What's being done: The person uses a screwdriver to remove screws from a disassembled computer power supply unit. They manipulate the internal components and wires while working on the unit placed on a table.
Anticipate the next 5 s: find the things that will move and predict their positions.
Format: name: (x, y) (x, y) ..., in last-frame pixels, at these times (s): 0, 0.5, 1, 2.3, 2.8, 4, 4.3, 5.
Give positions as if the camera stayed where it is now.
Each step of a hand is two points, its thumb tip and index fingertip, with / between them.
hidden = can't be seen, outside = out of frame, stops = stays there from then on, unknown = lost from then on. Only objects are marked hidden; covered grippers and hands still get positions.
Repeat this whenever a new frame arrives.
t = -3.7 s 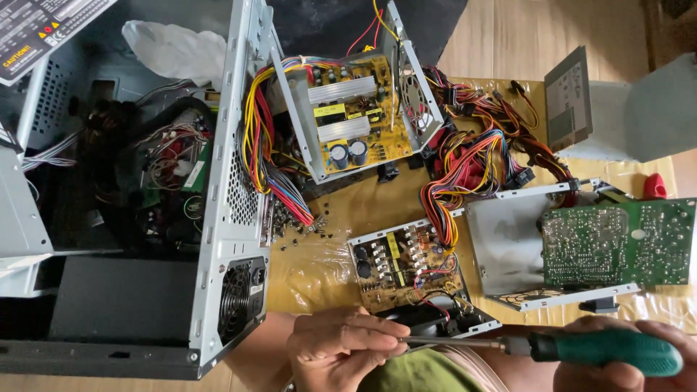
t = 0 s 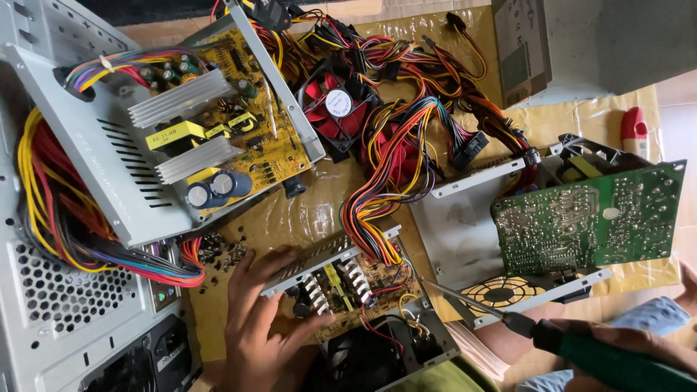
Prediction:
green-handled screwdriver: hidden hidden hidden (450, 311) (408, 303) (430, 285) (422, 277) (419, 316)
open power supply with brown board and black fan: (357, 308) (318, 294) (315, 293) (314, 293) (307, 297) (310, 281) (307, 287) (308, 298)
left hand: (335, 314)/(297, 282) (295, 299)/(248, 257) (273, 296)/(245, 265) (273, 295)/(246, 264) (274, 299)/(220, 264) (277, 293)/(238, 253) (274, 295)/(231, 251) (415, 323)/(403, 297)

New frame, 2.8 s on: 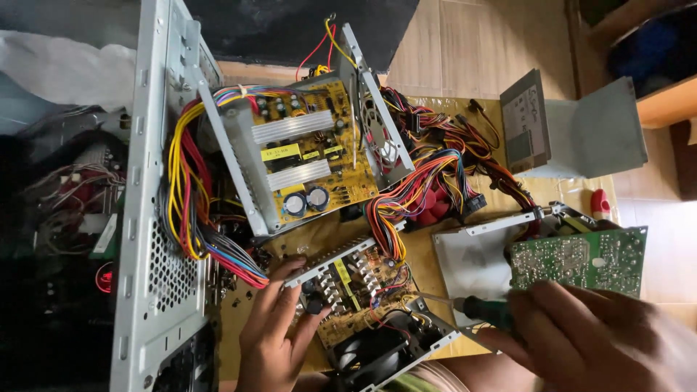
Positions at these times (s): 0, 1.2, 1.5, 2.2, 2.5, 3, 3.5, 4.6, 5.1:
green-handled screwdriver: (475, 308) (474, 304) (473, 294) (494, 314) (508, 327) (542, 358) (537, 325) (510, 336) (490, 326)
left hand: (326, 311)/(301, 267) (328, 306)/(306, 262) (334, 304)/(304, 258) (478, 327)/(481, 298) (488, 334)/(499, 297) (485, 332)/(500, 311) (497, 334)/(518, 303) (460, 353)/(448, 272) (464, 355)/(432, 278)
right hand: (480, 336)/(511, 302) (499, 307)/(504, 300) (498, 303)/(507, 308) (493, 365)/(459, 322) outside/(515, 319) (542, 391)/(526, 332) (507, 368)/(528, 339) (496, 374)/(497, 325) (481, 348)/(501, 307)

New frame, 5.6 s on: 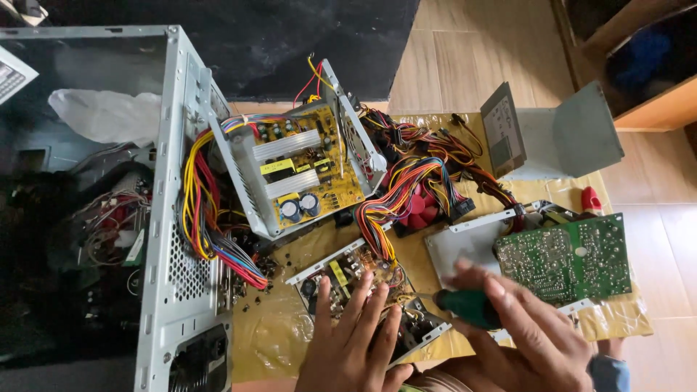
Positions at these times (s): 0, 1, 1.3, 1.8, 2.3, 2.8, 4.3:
green-handled screwdriver: (463, 304) (485, 303) (476, 297) (476, 290) (485, 292) (535, 299) (556, 318)
left hand: (418, 361)/(398, 307) (457, 305)/(473, 277) (464, 305)/(472, 284) (460, 301)/(466, 284) (463, 314)/(465, 264) (394, 337)/(393, 298) (384, 304)/(376, 283)
right hand: (451, 321)/(486, 275) (482, 332)/(472, 277) (470, 326)/(472, 273) (463, 319)/(471, 265) (463, 322)/(490, 271) (575, 318)/(645, 273) (641, 320)/(642, 288)

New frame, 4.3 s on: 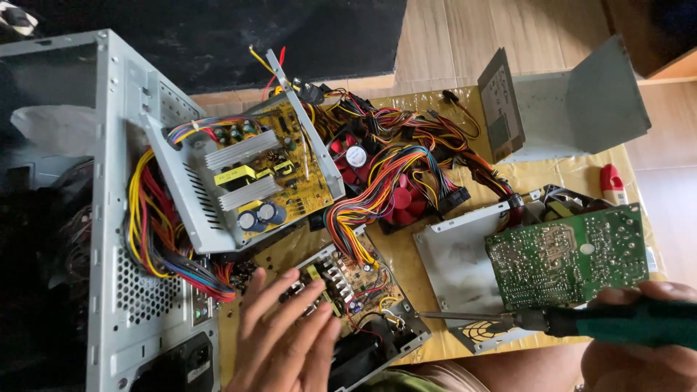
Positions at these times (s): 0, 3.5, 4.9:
green-handled screwdriver: (555, 321) (538, 343) (548, 336)
left hand: (342, 324)/(328, 303) outside outside/(394, 337)
right hand: (655, 327)/(659, 289) (683, 371)/outside (599, 366)/(689, 342)

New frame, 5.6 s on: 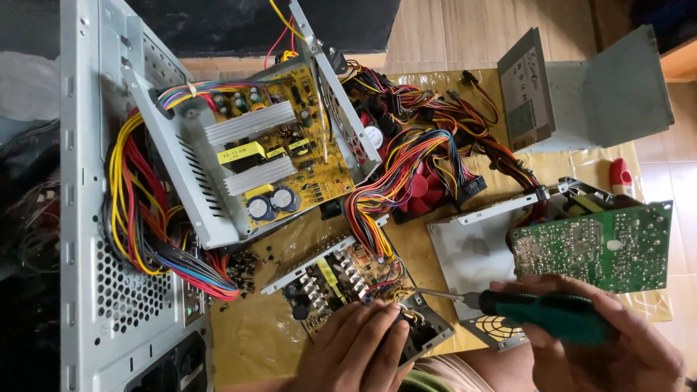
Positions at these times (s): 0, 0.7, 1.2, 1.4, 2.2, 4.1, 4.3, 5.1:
green-handled screwdriver: (504, 305) (468, 330) (475, 356) (489, 343) (478, 343) hidden hidden outside
open power supply with brown board and black fan: (354, 303) (354, 303) (354, 303) (354, 303) (354, 303) (354, 303) (354, 303) (344, 318)
left hand: (412, 365)/(405, 326) outside/(395, 341) (463, 352)/(469, 312) (472, 344)/(473, 299) (475, 328)/(472, 312) (261, 283)/(243, 272) (256, 282)/(242, 273) (250, 345)/(235, 328)
right hand: (536, 315)/(560, 291) (484, 361)/(492, 312) outside/(472, 332) (477, 385)/(486, 322) (481, 367)/(483, 314) unknown

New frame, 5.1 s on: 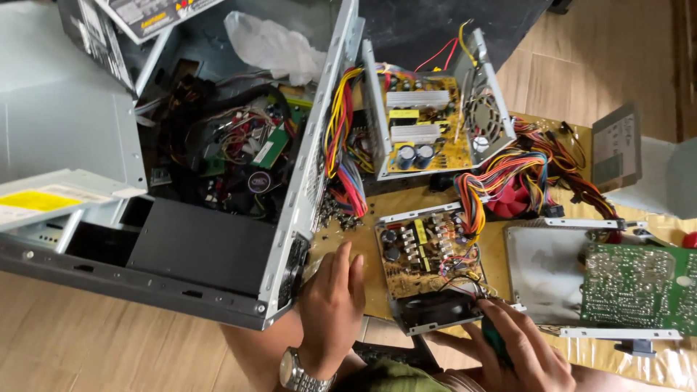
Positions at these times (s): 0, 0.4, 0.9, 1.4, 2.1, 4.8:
green-handled screwdriver: (494, 338) (502, 357) (518, 357) hidden hidden hidden
open power supply with brown board and black fan: (436, 267) (445, 283) (464, 278) stops
left hand: (360, 260)/(351, 244) (354, 263)/(339, 246) (360, 257)/(327, 232) (375, 247)/(353, 221) (382, 257)/(354, 227) (362, 223)/(355, 223)
right hand: (460, 325)/(463, 318) (493, 365)/(498, 321) (496, 346)/(512, 318) (509, 354)/(523, 347) (523, 367)/(487, 338) unknown

